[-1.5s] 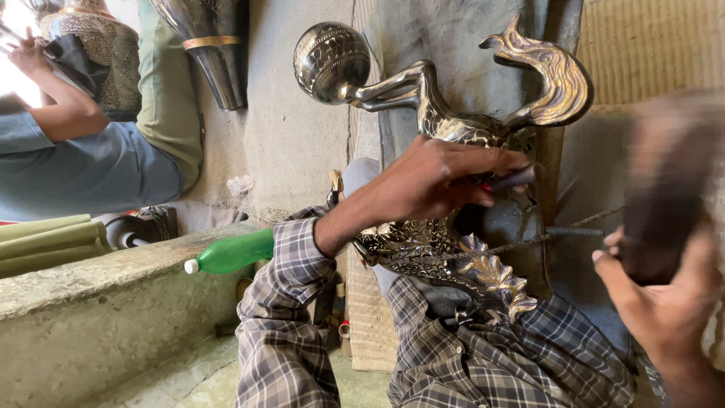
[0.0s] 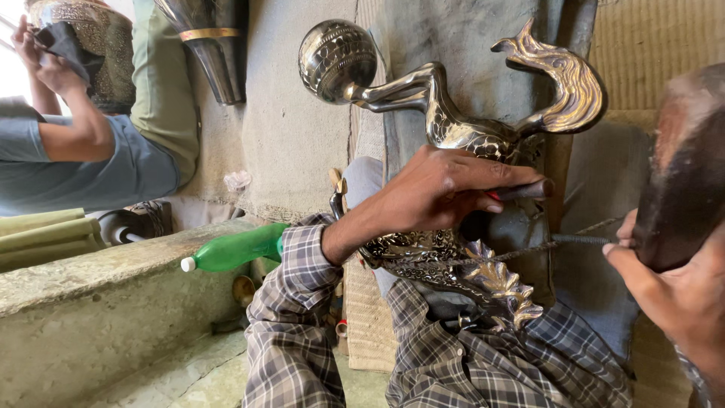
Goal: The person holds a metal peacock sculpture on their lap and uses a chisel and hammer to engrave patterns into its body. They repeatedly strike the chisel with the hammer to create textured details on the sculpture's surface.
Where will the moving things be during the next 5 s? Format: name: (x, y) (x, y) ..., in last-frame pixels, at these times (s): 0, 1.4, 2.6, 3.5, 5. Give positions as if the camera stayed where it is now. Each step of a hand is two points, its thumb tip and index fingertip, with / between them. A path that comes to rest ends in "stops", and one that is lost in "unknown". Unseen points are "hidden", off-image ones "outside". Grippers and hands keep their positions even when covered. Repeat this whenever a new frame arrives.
small chisel with red band: (519, 192) (500, 178) (512, 182) (487, 167) (491, 174)
dark wooden block mallet: (682, 170) (699, 239) (659, 166) (648, 142) (597, 155)
left hand: (492, 201)/(524, 179) (489, 201)/(509, 161) (492, 197)/(520, 174) (479, 186)/(497, 150) (498, 184)/(514, 149)
right hand: (621, 244)/(644, 209) (649, 229)/(666, 231) (651, 224)/(662, 183) (668, 204)/(677, 189) (692, 176)/(700, 115)

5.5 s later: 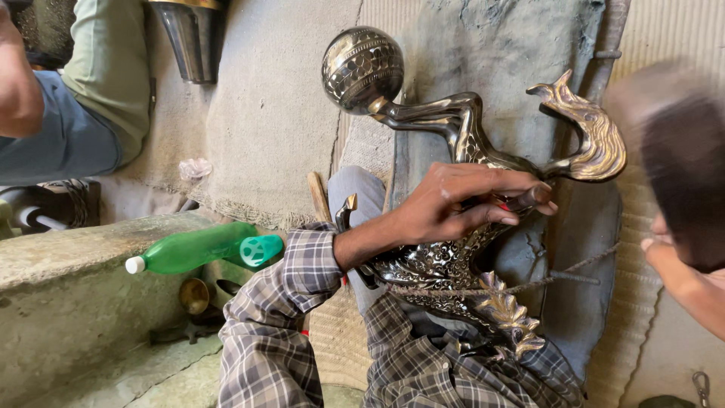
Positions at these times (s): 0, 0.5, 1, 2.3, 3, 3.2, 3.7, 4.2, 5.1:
small chisel with red band: (521, 202) (515, 203) (537, 216) (536, 219) (526, 217) (533, 218) (546, 235) (538, 258) (536, 263)
dark wooden block mallet: (677, 164) (613, 202) (672, 286) (609, 222) (605, 233) (709, 293) (661, 329) (645, 386) (615, 298)
left hand: (508, 220)/(533, 187) (514, 217)/(539, 181) (517, 233)/(569, 203) (510, 230)/(555, 215) (511, 225)/(562, 207) (511, 231)/(561, 203) (518, 242)/(566, 231) (507, 255)/(559, 262) (502, 258)/(546, 261)
right hand: (658, 233)/(688, 162) (646, 248)/(661, 221) (593, 305)/(642, 304) (633, 283)/(687, 234) (649, 298)/(702, 256) (643, 298)/(664, 296) (593, 306)/(670, 305) (603, 342)/(696, 367) (596, 308)/(663, 319)

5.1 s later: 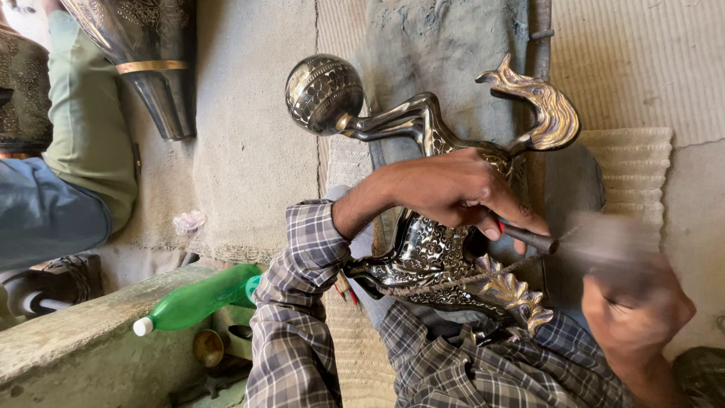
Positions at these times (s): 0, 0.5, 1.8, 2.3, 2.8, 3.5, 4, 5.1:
engraved black and gold metal horse sculpture: (439, 232) (439, 232) (439, 232) (444, 213) (458, 229) (451, 207) stops
small chisel with red band: (527, 237) (524, 238) (531, 234) (336, 161) (357, 221) (524, 277) (528, 289) (526, 291)
dark wooden block mallet: (612, 255) (648, 276) (662, 282) (589, 276) (636, 236) outside outside (713, 309)
left hand: (493, 239)/(535, 232) (496, 236)/(541, 235) (497, 238)/(539, 229) (357, 174)/(358, 146) (365, 241)/(365, 203) (505, 289)/(547, 265) (500, 299)/(553, 284) (498, 300)/(555, 284)
right hand: (598, 270)/(660, 264) (600, 268)/(643, 259) (598, 267)/(650, 255) (539, 317)/(560, 292) (591, 296)/(614, 263) (722, 402)/outside outside (722, 349)/outside

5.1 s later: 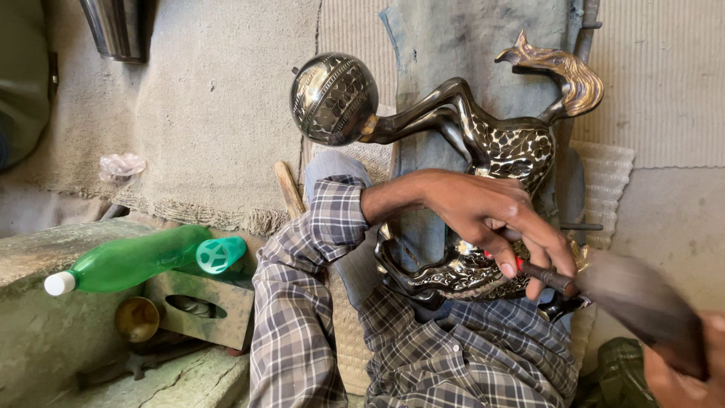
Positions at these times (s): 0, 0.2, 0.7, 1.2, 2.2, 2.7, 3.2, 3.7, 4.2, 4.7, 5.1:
small chisel with red band: (542, 274) (543, 275) (533, 270) (553, 264) (472, 201) (483, 211) (488, 212) (481, 218) (489, 215) (491, 215) (508, 219)
dark wooden block mallet: (646, 308) (660, 318) (623, 312) (689, 331) (623, 224) (563, 185) (602, 157) (568, 192) (599, 166) (590, 180) (641, 163)
left hand: (509, 282)/(574, 269) (507, 280)/(569, 272) (511, 279)/(573, 272) (522, 275)/(585, 262) (475, 231)/(483, 188) (481, 232)/(498, 197) (488, 235)/(504, 198) (486, 236)/(502, 200) (483, 236)/(497, 196) (485, 237)/(499, 198) (502, 237)/(524, 199)
right hand: (648, 341)/(659, 328) (647, 337)/(660, 327) (646, 332)/(661, 326) (635, 322)/(650, 322) (608, 269)/(615, 266) (607, 220)/(613, 173) (602, 221)/(607, 179) (601, 220)/(605, 181) (605, 219)/(608, 184) (615, 221)/(618, 190) (632, 236)/(636, 208)

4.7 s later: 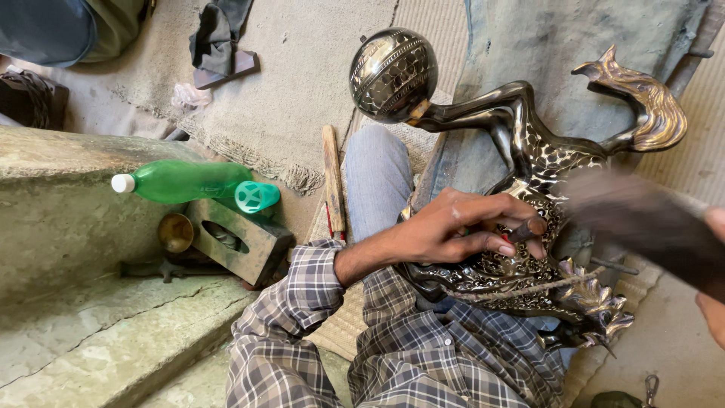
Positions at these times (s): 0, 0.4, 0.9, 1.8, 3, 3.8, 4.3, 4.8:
small chisel with red band: (521, 232) (537, 241) (549, 247) (570, 306) (549, 321) (548, 328) (557, 320) (541, 231)
dark wooden block mallet: (646, 227) (712, 224) outside outside (628, 407) outside outside (697, 371)
left hand: (508, 252)/(534, 219) (526, 256)/(559, 226) (528, 255)/(569, 235) (529, 302)/(600, 319) (510, 312)/(577, 341) (511, 310)/(572, 343) (520, 310)/(591, 338) (519, 256)/(564, 228)
right hand: (659, 276)/(674, 245) (673, 297)/(689, 269) (680, 306)/(697, 282) outside outside outside (628, 407)/outside (641, 377)/(674, 385)

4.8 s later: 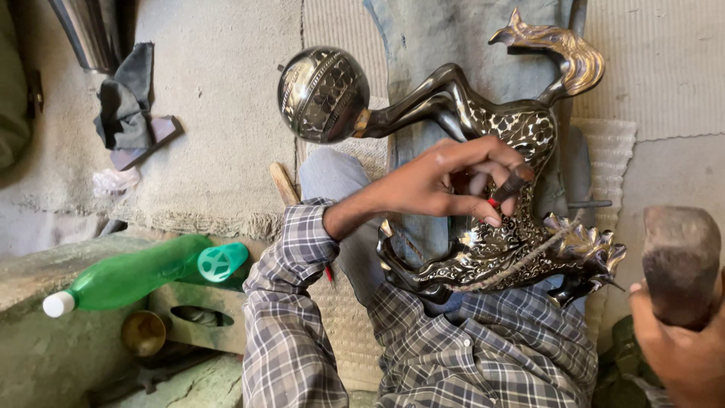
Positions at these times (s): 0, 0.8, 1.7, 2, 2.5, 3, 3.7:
small chisel with red band: (507, 188) (501, 206) (480, 199) (513, 212) (500, 198) (484, 197) (530, 209)
dark wooden block mallet: (681, 266) (682, 184) (590, 201) (629, 191) (625, 198) (610, 211) (645, 190)
left hand: (497, 220)/(527, 178) (488, 227)/(509, 198) (491, 220)/(522, 189) (493, 224)/(523, 194) (497, 224)/(526, 199) (497, 227)/(528, 198) (510, 227)/(544, 193)
right hand: (639, 291)/(668, 286) (659, 241)/(640, 203) (657, 231)/(632, 195) (660, 230)/(640, 199) (663, 228)/(653, 205) (665, 228)/(665, 212) (668, 238)/(677, 235)

